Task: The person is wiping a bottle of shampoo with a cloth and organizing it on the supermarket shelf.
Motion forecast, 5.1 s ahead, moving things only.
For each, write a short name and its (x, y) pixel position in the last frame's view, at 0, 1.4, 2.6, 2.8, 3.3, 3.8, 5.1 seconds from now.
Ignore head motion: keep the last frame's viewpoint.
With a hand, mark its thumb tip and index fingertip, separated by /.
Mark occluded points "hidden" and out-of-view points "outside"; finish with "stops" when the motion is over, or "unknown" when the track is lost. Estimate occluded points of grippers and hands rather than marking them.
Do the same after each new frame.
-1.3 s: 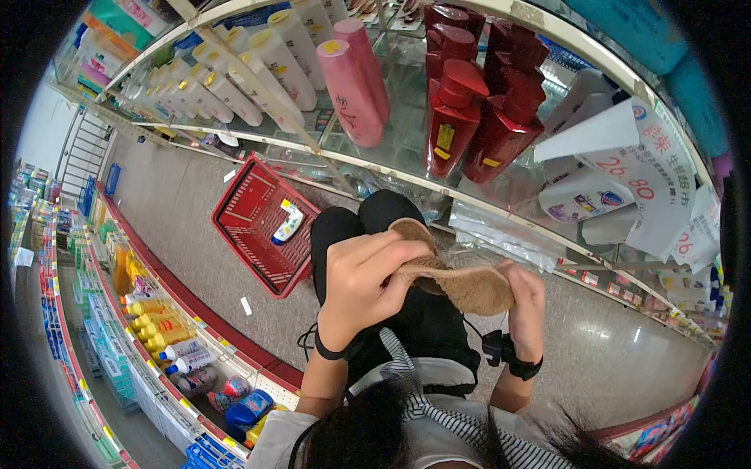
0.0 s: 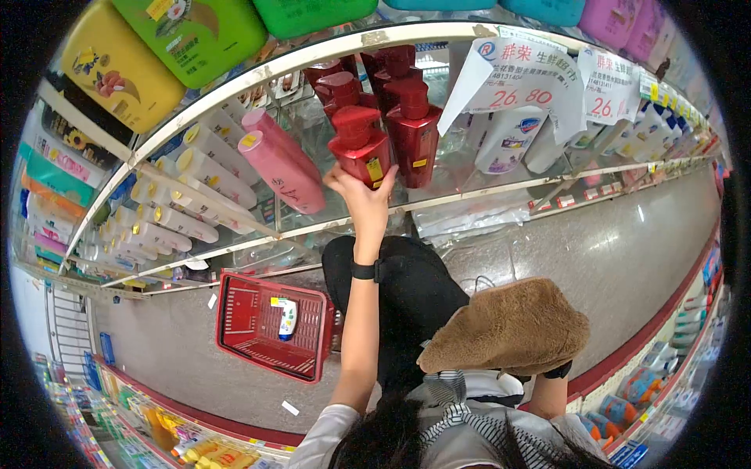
red pump shampoo bottle: (363, 150) (425, 270) (394, 241) (391, 252) (420, 265) (415, 264) (357, 277)
brown cloth: (510, 328) (475, 278) (459, 305) (464, 288) (481, 255) (485, 241) (426, 301)
left hand: (395, 170)/(338, 154) (451, 300)/(409, 276) (388, 286)/(377, 273) (382, 294)/(377, 283) (408, 312)/(397, 298) (401, 316)/(389, 302) (355, 301)/(378, 263)
right hand: (537, 319)/(543, 281) (451, 266)/(463, 221) (439, 324)/(434, 276) (443, 297)/(446, 248) (460, 251)/(466, 208) (469, 247)/(472, 204) (396, 330)/(404, 276)

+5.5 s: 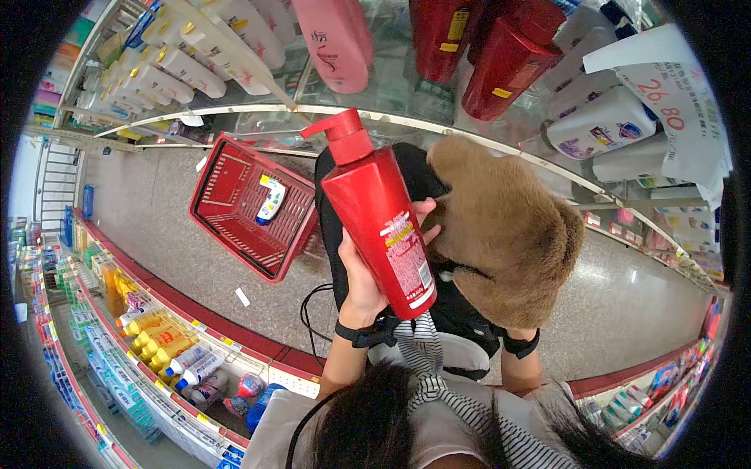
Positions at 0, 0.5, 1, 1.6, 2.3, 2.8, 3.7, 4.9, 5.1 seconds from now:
red pump shampoo bottle: (378, 220) (355, 133) (386, 195) (457, 238) (393, 215) (375, 205) (366, 273) (359, 272) (362, 277)
brown cloth: (505, 232) (399, 243) (452, 283) (501, 253) (461, 276) (470, 280) (434, 249) (446, 265) (447, 277)
left hand: (335, 220)/(406, 194) (360, 234)/(411, 209) (342, 226)/(422, 209) (430, 274)/(436, 219) (373, 279)/(386, 202) (353, 243)/(355, 179) (402, 310)/(371, 234) (376, 326)/(300, 238) (378, 319)/(322, 236)
right hand: (484, 290)/(509, 220) (407, 317)/(387, 245) (439, 312)/(446, 263) (481, 271)/(505, 219) (417, 301)/(445, 243) (418, 274)/(452, 224) (382, 307)/(401, 241) (420, 312)/(432, 240) (432, 331)/(424, 260)

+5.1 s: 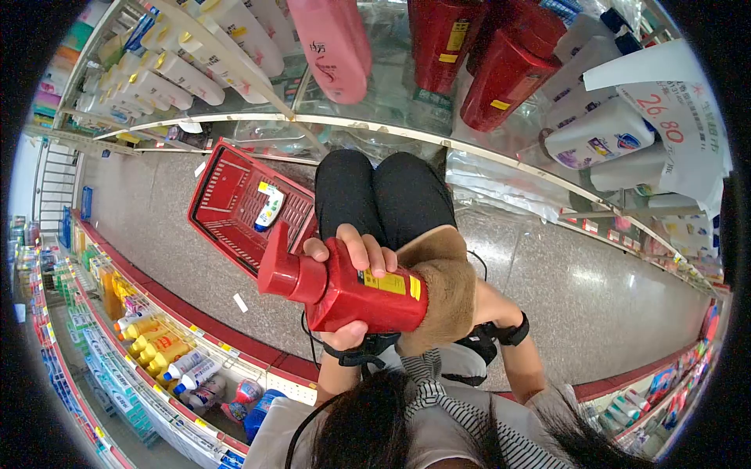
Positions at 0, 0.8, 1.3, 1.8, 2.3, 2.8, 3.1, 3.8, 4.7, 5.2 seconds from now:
red pump shampoo bottle: (358, 293) (344, 266) (342, 306) (346, 317) (348, 246) (355, 320) (367, 367) (376, 274) (480, 388) (473, 395)
brown cloth: (442, 290) (460, 272) (436, 286) (437, 315) (451, 280) (456, 308) (459, 319) (464, 315) hidden hidden
left hand: (373, 333)/(319, 252) (297, 306)/(278, 213) (363, 351)/(283, 270) (345, 368)/(308, 270) (362, 251)/(323, 199) (386, 371)/(353, 263) (366, 387)/(375, 353) (402, 305)/(397, 242) (394, 365)/(428, 321) (414, 353)/(436, 306)
right hand: (428, 342)/(420, 272) (413, 310)/(430, 250) (402, 318)/(400, 257) (442, 352)/(404, 310) (414, 305)/(425, 257) (423, 351)/(423, 285) (466, 361)/(429, 303) (433, 334)/(433, 272) unknown

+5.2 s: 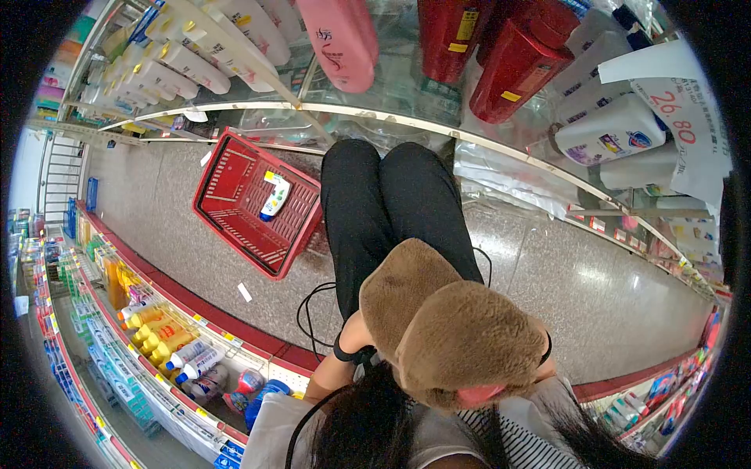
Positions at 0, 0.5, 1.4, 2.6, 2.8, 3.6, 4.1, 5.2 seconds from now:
red pump shampoo bottle: (475, 392) (459, 284) (433, 265) (415, 275) (404, 267) (416, 268) stops
brown cloth: hidden (483, 302) (479, 283) (472, 291) (468, 274) (464, 288) (471, 281) (470, 289)
left hand: (417, 347)/(441, 300) (455, 306)/(449, 249) (446, 286)/(431, 231) (433, 283)/(424, 238) (430, 282)/(423, 245) (440, 287)/(420, 234) (431, 283)/(422, 234) (438, 285)/(429, 229)

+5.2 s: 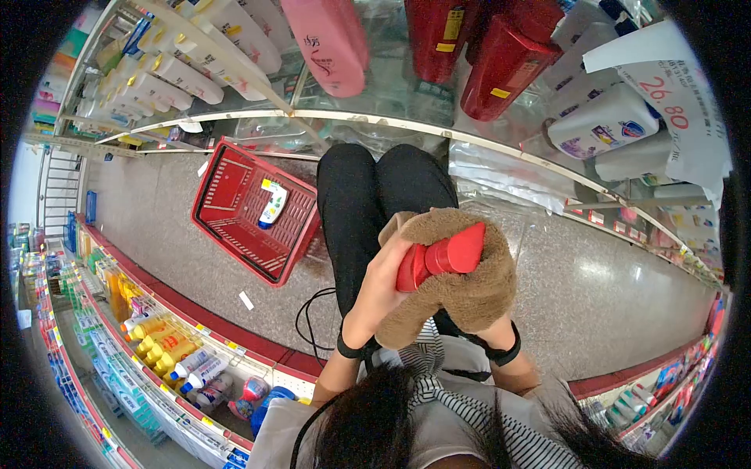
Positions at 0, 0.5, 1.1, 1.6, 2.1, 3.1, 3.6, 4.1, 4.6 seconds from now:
red pump shampoo bottle: (415, 266) (409, 248) (411, 244) (408, 249) (425, 282) (434, 286) (426, 269) (418, 261) (418, 256)
brown cloth: (467, 287) (477, 268) (462, 279) hidden hidden (485, 275) (479, 275) (471, 271) (466, 273)
left hand: (436, 285)/(424, 230) (422, 258)/(406, 211) (417, 245)/(407, 216) (429, 251)/(407, 221) (443, 289)/(431, 241) (448, 297)/(447, 258) (450, 289)/(439, 239) (442, 280)/(429, 237) (443, 283)/(431, 238)
right hand: (452, 253)/(461, 245) (435, 273)/(468, 225) (418, 300)/(440, 251) unknown

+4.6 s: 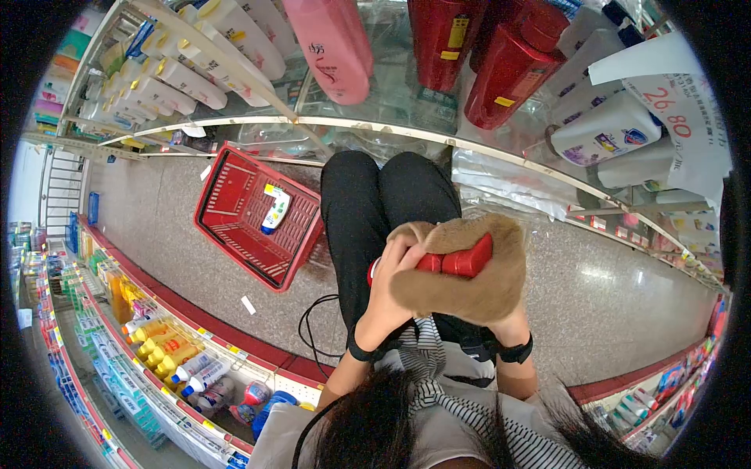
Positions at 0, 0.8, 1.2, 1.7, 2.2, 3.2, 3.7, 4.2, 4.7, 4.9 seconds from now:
red pump shampoo bottle: (422, 265) (378, 272) (412, 270) (380, 275) (377, 277) (421, 266) (445, 337) (356, 275) (316, 258) (328, 248)
brown cloth: (469, 281) (468, 269) (462, 270) (465, 272) (465, 267) (453, 283) (441, 310) (472, 236) (415, 277) (393, 303)
left hand: (447, 291)/(435, 247) (444, 291)/(434, 252) (437, 284)/(428, 247) (441, 294)/(432, 249) (442, 290)/(432, 248) (440, 290)/(426, 236) (424, 330)/(428, 284) (401, 311)/(386, 256) (351, 266)/(318, 228) (371, 264)/(335, 220)
right hand: (491, 263)/(492, 238) (477, 262)/(481, 235) (458, 277)/(473, 243) (466, 278)/(477, 245) (467, 274)/(474, 245) (430, 307)/(464, 240) (453, 355)/(447, 285) (510, 237)/(505, 205) (440, 340)/(424, 321) (447, 323)/(442, 271)

